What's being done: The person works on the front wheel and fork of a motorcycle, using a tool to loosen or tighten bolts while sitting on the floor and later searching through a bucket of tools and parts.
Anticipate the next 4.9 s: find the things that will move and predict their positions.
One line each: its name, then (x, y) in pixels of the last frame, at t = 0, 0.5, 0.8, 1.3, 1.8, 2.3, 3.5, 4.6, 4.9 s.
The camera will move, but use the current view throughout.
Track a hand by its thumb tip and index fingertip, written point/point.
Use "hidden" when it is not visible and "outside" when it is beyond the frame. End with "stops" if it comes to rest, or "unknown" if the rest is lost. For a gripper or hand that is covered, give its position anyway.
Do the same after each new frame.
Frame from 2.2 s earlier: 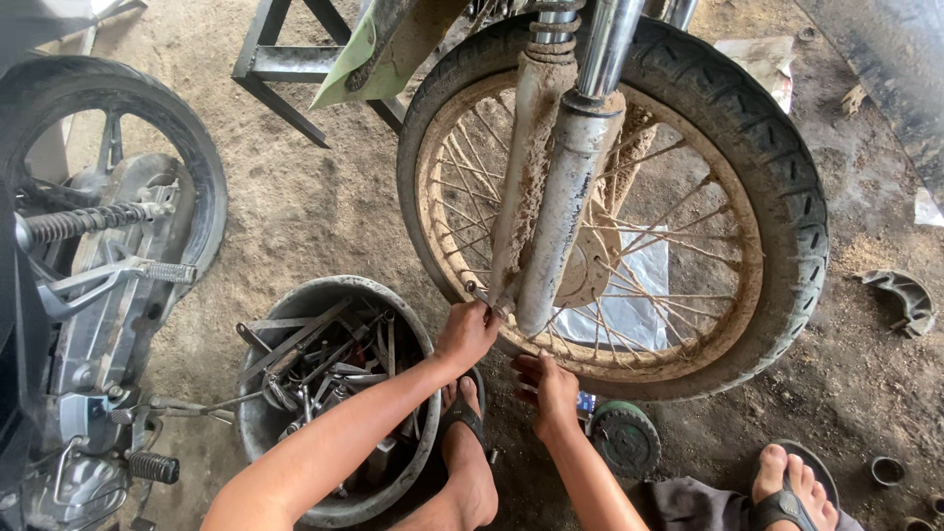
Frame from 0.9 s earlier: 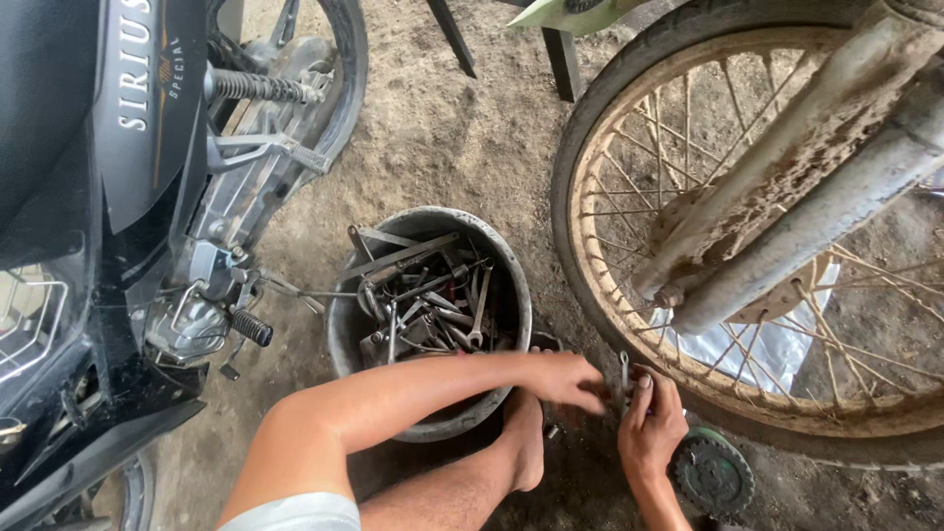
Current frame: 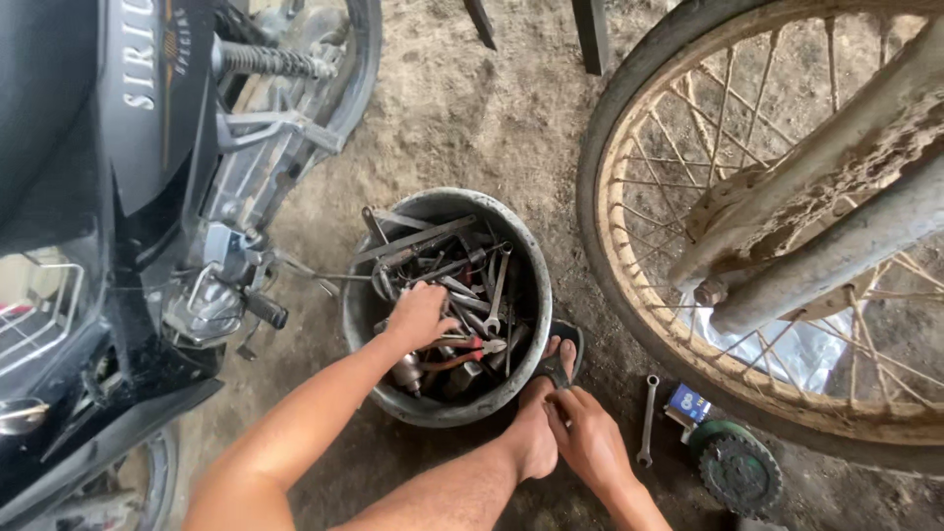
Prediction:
silver air impact wrench: (404, 366) (388, 332) (337, 327) stops
red-handled pliers: (466, 350) (466, 350) (466, 350) (466, 350) (466, 350) (466, 350) (466, 350) (369, 263) (422, 278)
curved metal lever: hidden hidden hidden hidden hidden hidden (491, 309) (596, 399) (596, 399)
left hand: (459, 322)/(439, 306) (379, 327)/(367, 328) (443, 312)/(436, 304) (447, 322)/(437, 319) (435, 310)/(430, 305) (441, 330)/(435, 333) (446, 287)/(444, 308) (410, 253)/(398, 275) (405, 261)/(407, 266)
right hand: (545, 407)/(548, 402) (516, 370)/(519, 368) (494, 354)/(492, 346) (507, 350)/(503, 340) (471, 331)/(470, 313) (474, 355)/(468, 341) (492, 294)/(489, 313) (499, 347)/(505, 341) (496, 357)/(497, 350)

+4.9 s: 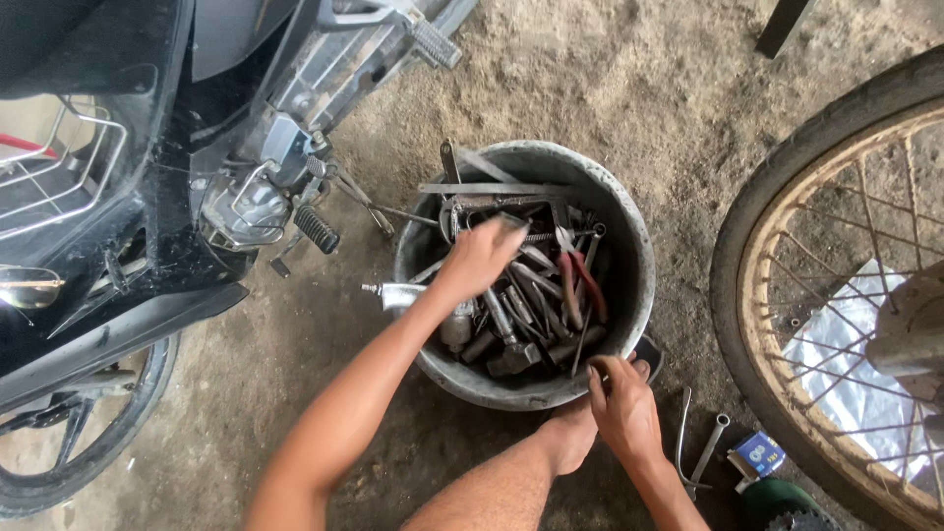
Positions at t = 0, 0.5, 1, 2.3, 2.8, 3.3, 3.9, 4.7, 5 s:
silver air impact wrench: (440, 311) (440, 311) (440, 311) (447, 309) (445, 305) (389, 363) (441, 333) (443, 313) (446, 311)
metal-handled sledgehammer: (503, 327) (498, 308) (525, 290) (536, 248) stops
bunch of long metal tools: hidden (529, 296) (529, 296) (529, 296) (529, 296) (529, 296) (529, 296) (547, 281) (562, 268)
left hand: (523, 238)/(513, 240) (520, 332)/(501, 354) (546, 288)/(532, 299) (435, 319)/(422, 301) (422, 334)/(416, 312) (356, 396)/(348, 385) (412, 367)/(405, 342) (420, 335)/(407, 334) (416, 332)/(406, 322)
right hand: (590, 371)/(591, 361) (542, 385)/(540, 378) (550, 380)/(548, 370) (548, 364)/(552, 347) (547, 366)/(554, 343) (534, 366)/(551, 329) (532, 340)/(551, 287) (542, 306)/(567, 282) (550, 282)/(565, 271)

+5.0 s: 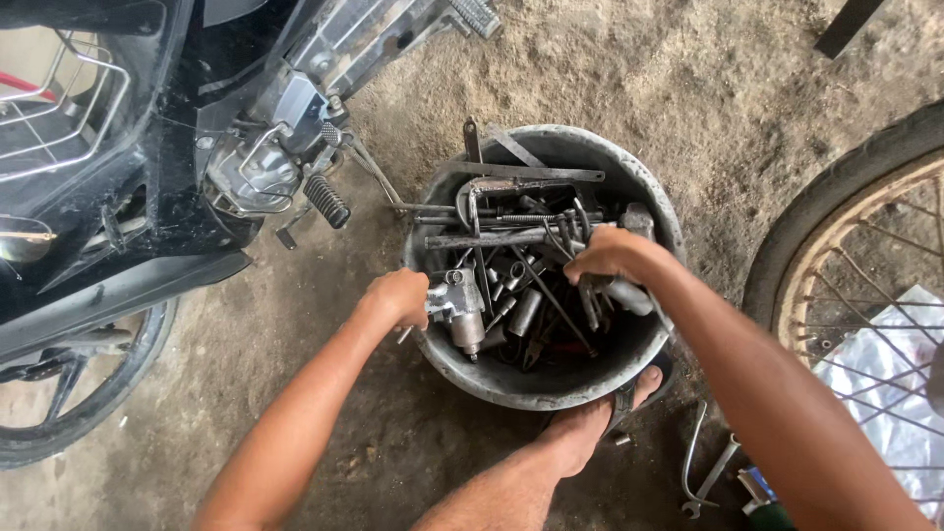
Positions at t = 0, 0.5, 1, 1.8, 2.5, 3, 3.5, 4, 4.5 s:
silver air impact wrench: (457, 304) (459, 300) (459, 300) (506, 321) (535, 345) (534, 380) stops
metal-handled sledgehammer: (553, 237) (525, 207) (538, 220) (540, 229) (556, 224) (556, 224) (546, 230) (547, 230) (550, 215)
bunch of long metal tools: (584, 268) (566, 220) (569, 204) (560, 212) (548, 258) (521, 335) (520, 320) stops
left hand: (424, 324)/(414, 312) (435, 316)/(419, 293) (427, 322)/(417, 295) (467, 344)/(460, 340) (565, 419)/(548, 371) (502, 246)/(508, 194) (466, 285)/(462, 250) (437, 259)/(439, 247) (456, 203)/(461, 206)
right hand: (569, 283)/(585, 272) (611, 236)/(617, 227) (620, 225)/(629, 202) (617, 228)/(624, 202) (614, 261)/(614, 257) (577, 350)/(577, 340) (578, 390)/(568, 334) (570, 375)/(562, 320) (520, 269)/(513, 221)

